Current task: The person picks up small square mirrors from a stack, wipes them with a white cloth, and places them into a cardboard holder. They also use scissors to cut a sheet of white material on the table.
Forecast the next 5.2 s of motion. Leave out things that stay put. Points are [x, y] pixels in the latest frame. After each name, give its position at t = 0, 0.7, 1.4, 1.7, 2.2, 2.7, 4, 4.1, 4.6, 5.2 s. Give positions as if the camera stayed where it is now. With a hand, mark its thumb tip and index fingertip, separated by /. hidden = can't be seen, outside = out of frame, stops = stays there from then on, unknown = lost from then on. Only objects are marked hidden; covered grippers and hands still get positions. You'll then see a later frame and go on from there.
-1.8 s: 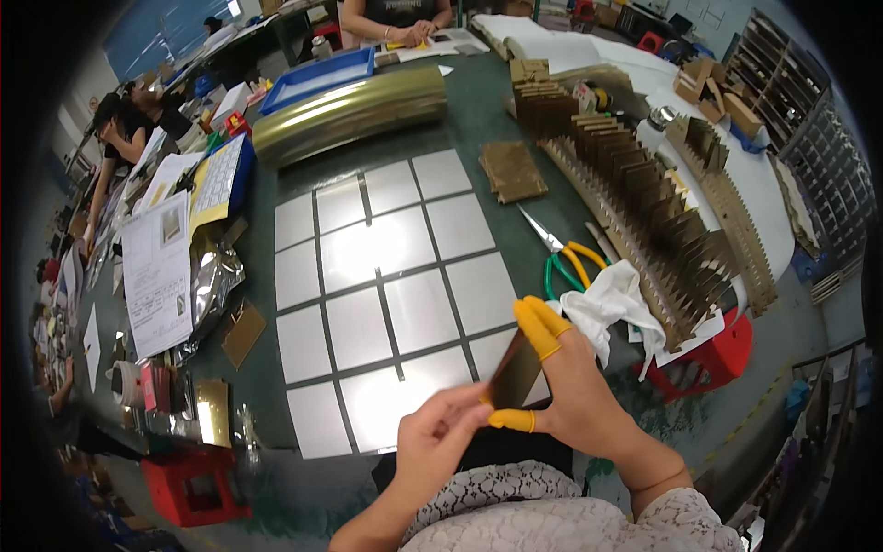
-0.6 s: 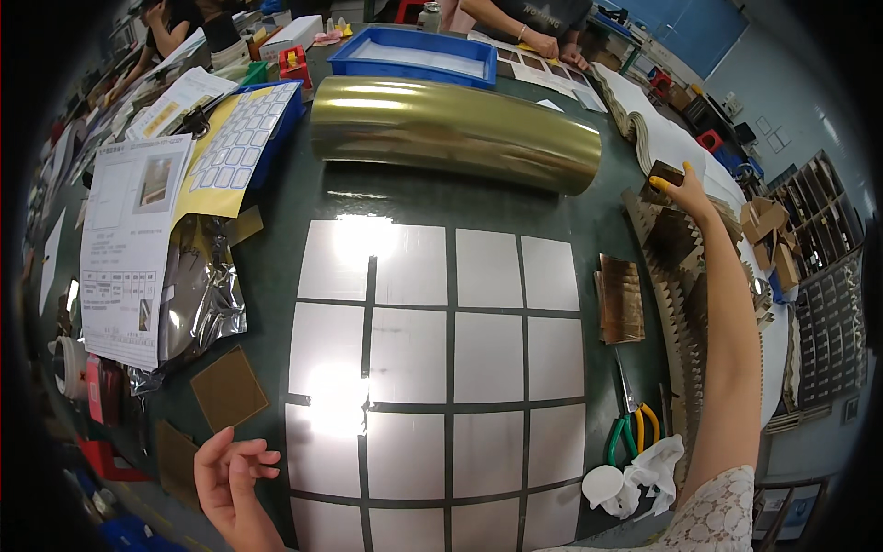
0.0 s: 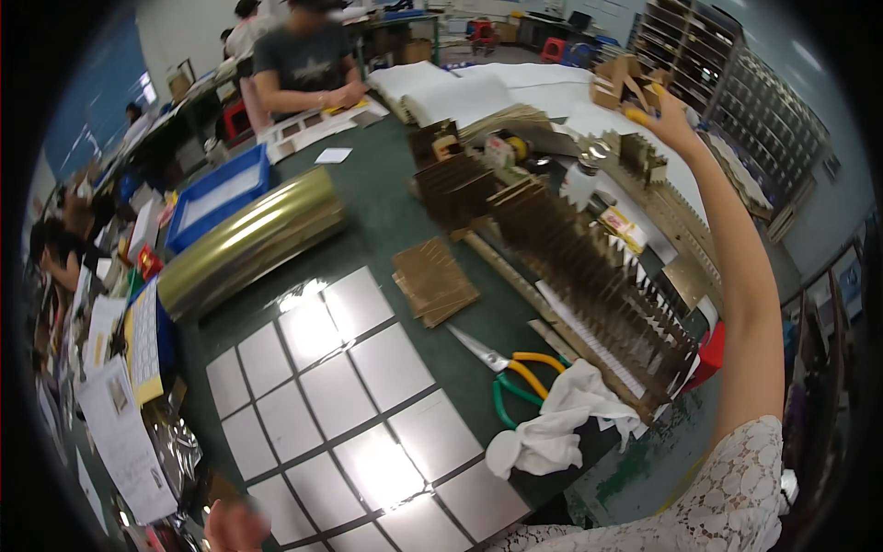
gold square mirror: hidden [654, 177] [610, 447] [466, 517] [411, 537] [421, 541] [417, 528] [413, 535] stops
left hand: [232, 524]/[215, 501] [261, 474]/[241, 447] [575, 519]/[569, 472] outside/[432, 520] [359, 546]/[370, 521] outside/[371, 532] unknown
right hand: [627, 114]/[652, 83] [640, 190]/[668, 163] [602, 497]/[612, 384] outside/[485, 464] [486, 530]/[468, 483] [495, 525]/[480, 481] [484, 523]/[466, 479] [484, 522]/[465, 480] [480, 520]/[461, 478] [477, 528]/[458, 480]

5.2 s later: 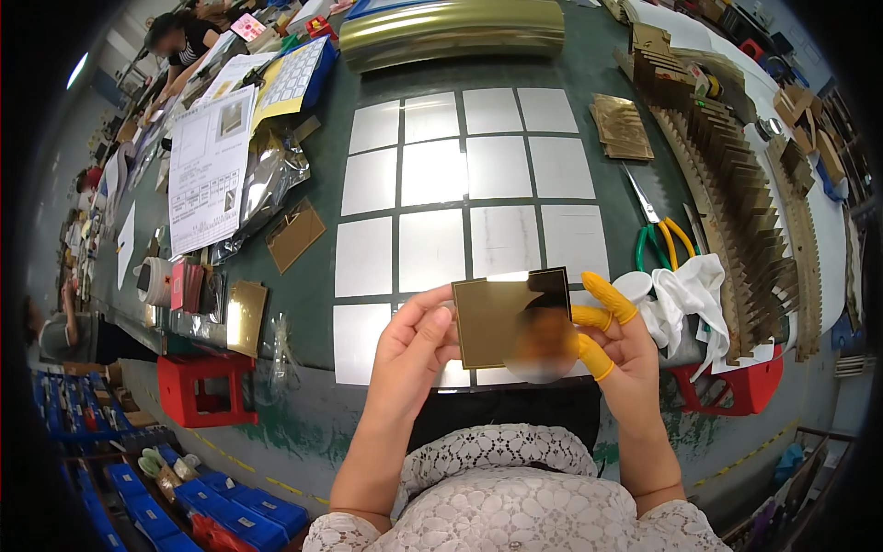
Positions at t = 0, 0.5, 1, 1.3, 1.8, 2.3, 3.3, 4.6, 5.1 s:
gold square mirror: [515, 319] [549, 310] outside [657, 24] [664, 45] [663, 42] hidden hidden hidden
gold square mirror: hidden hidden hidden [810, 180] [810, 180] [810, 180] [794, 187] [562, 346] [547, 344]
left hand: [445, 315]/[454, 285] [494, 358]/[503, 251] [563, 28]/outside [620, 42]/outside [629, 47]/[654, 21] [613, 34]/outside [330, 153]/[288, 108] [492, 343]/[518, 326] [472, 339]/[497, 322]
right hand: [582, 344]/[590, 282] [608, 341]/[619, 279] [675, 333]/[688, 311] [661, 341]/[671, 323] [655, 354]/[661, 334] [654, 351]/[669, 326] [787, 183]/[815, 186] [640, 357]/[648, 298] [626, 357]/[634, 302]

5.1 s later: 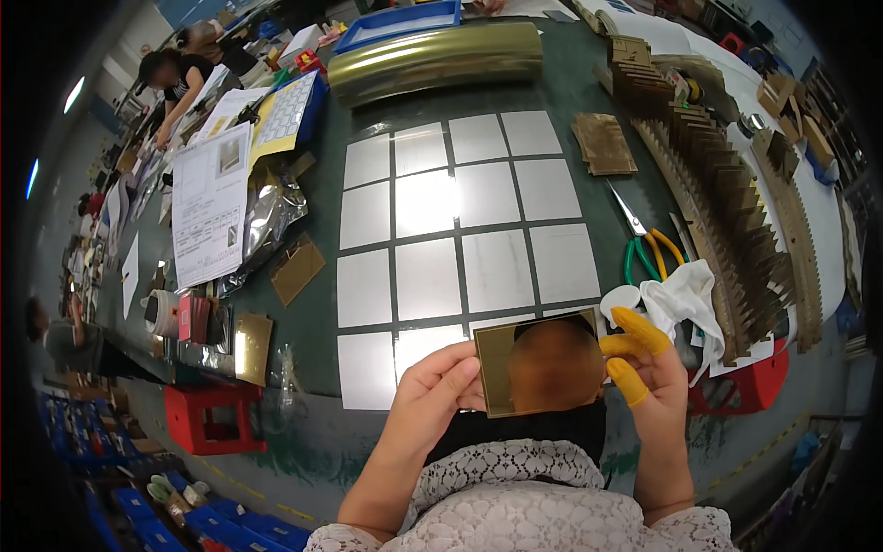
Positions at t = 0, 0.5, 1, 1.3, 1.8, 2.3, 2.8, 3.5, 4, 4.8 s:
gold square mirror: [539, 363] [529, 349] [524, 348] [522, 347] [525, 344] [540, 337] [536, 339] [553, 328] [590, 96] [577, 106]
left hand: [466, 362]/[490, 345] [460, 348]/[482, 330] [458, 348]/[477, 329] [456, 348]/[476, 329] [459, 347]/[479, 328] [495, 394]/[443, 288] [506, 399]/[448, 291] [510, 379]/[513, 271] [572, 139]/[587, 60] [546, 146]/[564, 66]
right hand: [616, 370]/[620, 316] [603, 354]/[602, 305] [597, 359]/[596, 309] [579, 368]/[587, 318] [597, 362]/[598, 313] [605, 357]/[612, 308] [604, 356]/[610, 307] [615, 354]/[619, 306] [661, 353]/[674, 326] [670, 118]/[704, 88]

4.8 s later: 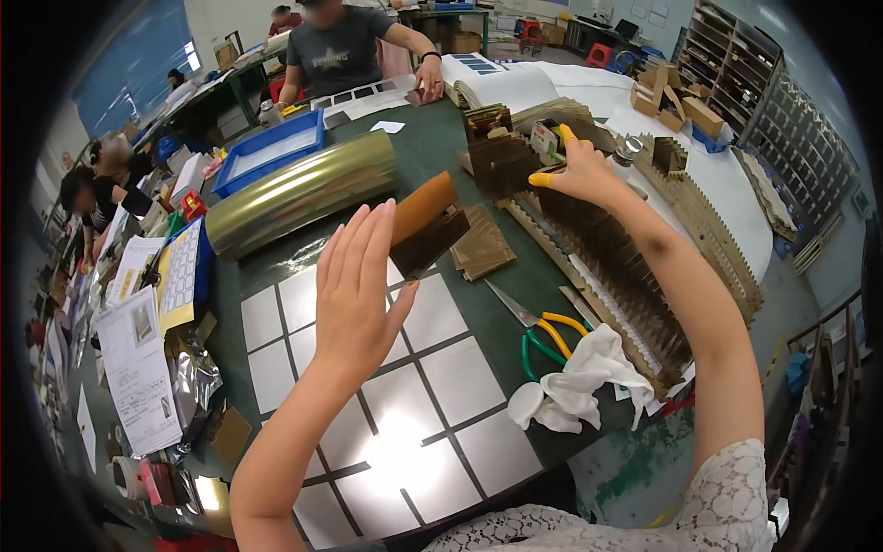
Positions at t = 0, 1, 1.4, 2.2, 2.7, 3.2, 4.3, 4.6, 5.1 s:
gold square mirror: [428, 225] [402, 266] [315, 348] [292, 346] [296, 344] [294, 343] [515, 178] stops
gold square mirror: [555, 160] [573, 117] [512, 86] [495, 120] [496, 121] [495, 122] hidden hidden hidden
left hand: [403, 284]/[392, 206] [382, 335]/[350, 256] [328, 420]/[252, 361] [306, 420]/[233, 357] [309, 416]/[238, 351] [297, 400]/[248, 355] [497, 215]/[513, 152] [490, 220]/[513, 154] [330, 279]/[321, 209]
right hand: [535, 182]/[567, 132] [550, 112]/[587, 67] [488, 84]/[520, 44] [486, 126]/[501, 80] [485, 125]/[504, 83] [484, 125]/[511, 88] [775, 248]/[788, 214] [748, 240]/[761, 206] [656, 176]/[683, 149]

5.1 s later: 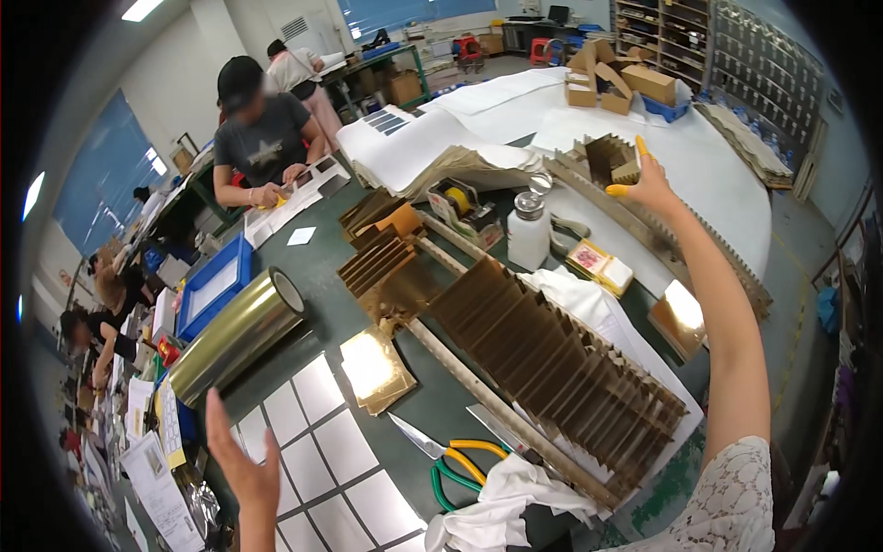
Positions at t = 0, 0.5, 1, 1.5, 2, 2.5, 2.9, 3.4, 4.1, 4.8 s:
gold square mirror: [625, 172] [654, 142] outside outside outside outside outside [338, 364] [412, 185] hidden
left hand: [255, 436]/[213, 400] [259, 516]/[221, 490] outside outside outside outside outside outside outside outside
right hand: [611, 189]/[638, 140] [629, 159]/[658, 111] outside/[497, 527] outside outside outside/[418, 551] outside [309, 401]/[320, 269] [385, 198]/[423, 143] [430, 151]/[462, 101]

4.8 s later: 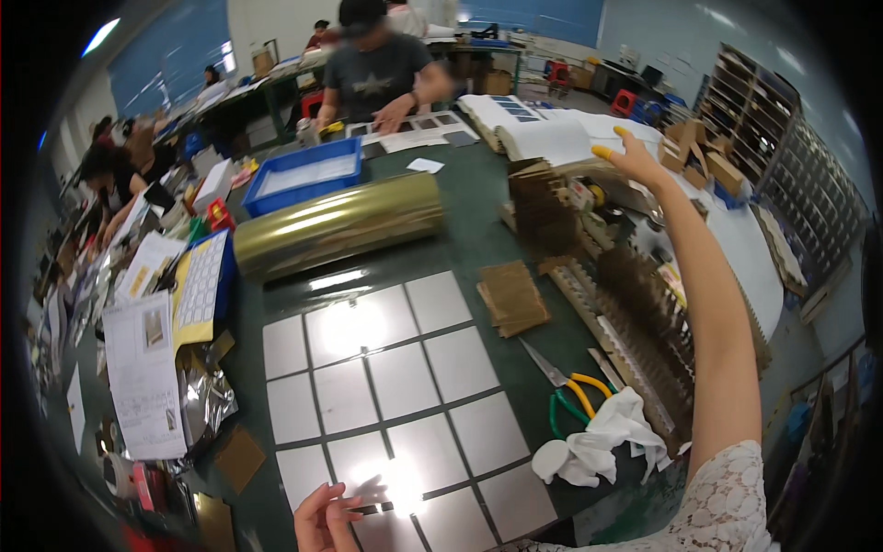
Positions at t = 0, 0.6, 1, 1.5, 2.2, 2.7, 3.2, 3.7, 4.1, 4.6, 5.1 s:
gold square mirror: hidden [694, 217] [687, 219] [706, 335] [608, 544] [626, 533] [641, 506] [614, 457] [616, 456] [571, 537] [486, 543]
left hand: [336, 510]/[328, 490] [340, 460]/[316, 430] [344, 460]/[321, 431] [572, 500]/[579, 460] [437, 544]/[421, 538] [455, 491]/[447, 479] [460, 455]/[448, 443] [455, 462]/[441, 452] [445, 468]/[431, 459] outside outside/[455, 551]
right hand: [591, 151]/[616, 127] [683, 229]/[713, 204] [673, 226]/[691, 206] [681, 377]/[721, 260] outside/[658, 493] outside/[664, 477] [610, 546]/[676, 435] [581, 512]/[644, 392] [586, 513]/[648, 386] outside/[606, 484] outside/[527, 524]

